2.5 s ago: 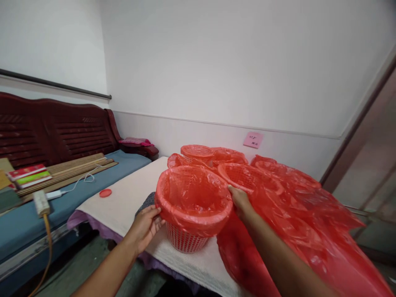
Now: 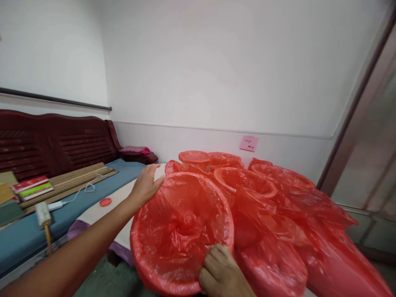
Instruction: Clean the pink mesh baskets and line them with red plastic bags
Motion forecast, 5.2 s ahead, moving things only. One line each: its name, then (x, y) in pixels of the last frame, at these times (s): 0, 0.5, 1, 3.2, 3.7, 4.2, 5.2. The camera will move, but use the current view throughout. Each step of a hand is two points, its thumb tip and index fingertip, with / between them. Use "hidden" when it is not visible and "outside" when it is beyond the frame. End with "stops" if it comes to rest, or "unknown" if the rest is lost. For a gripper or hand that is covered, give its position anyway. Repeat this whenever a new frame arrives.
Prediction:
pink mesh basket: (182, 234) (196, 221) (183, 218) (197, 218) stops
red plastic bag: (182, 229) (197, 205) (186, 196) (196, 193) stops
left hand: (161, 178)/(159, 172) (147, 185)/(147, 192) (181, 246)/(171, 235) unknown
right hand: (201, 269)/(206, 284) (205, 237)/(204, 244) (200, 219)/(196, 226) unknown

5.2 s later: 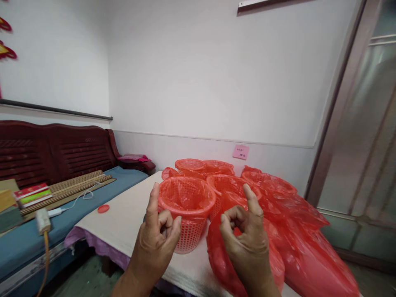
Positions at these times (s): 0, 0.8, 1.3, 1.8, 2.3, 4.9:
left hand: (177, 216)/(153, 186) (175, 218)/(156, 187) (174, 218)/(150, 186) (178, 219)/(149, 184) (179, 215)/(151, 184) (168, 212)/(166, 217)
right hand: (226, 215)/(246, 186) (225, 215)/(242, 187) (224, 215)/(243, 187) (232, 218)/(256, 187) (226, 216)/(243, 187) unknown

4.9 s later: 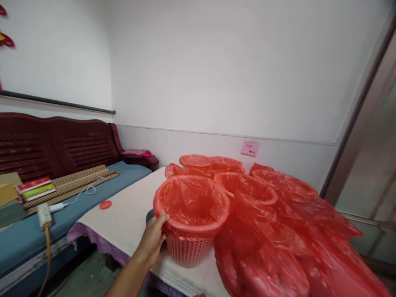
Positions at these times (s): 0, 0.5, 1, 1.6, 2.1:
pink mesh basket: (191, 224) (197, 234) (198, 237) stops
red plastic bag: (192, 204) (199, 213) (205, 211) (204, 212) (200, 208)
left hand: (172, 215)/(170, 221) (170, 217)/(165, 218) (175, 196)/(172, 203) (185, 205)/(183, 212) (191, 223)/(183, 201)

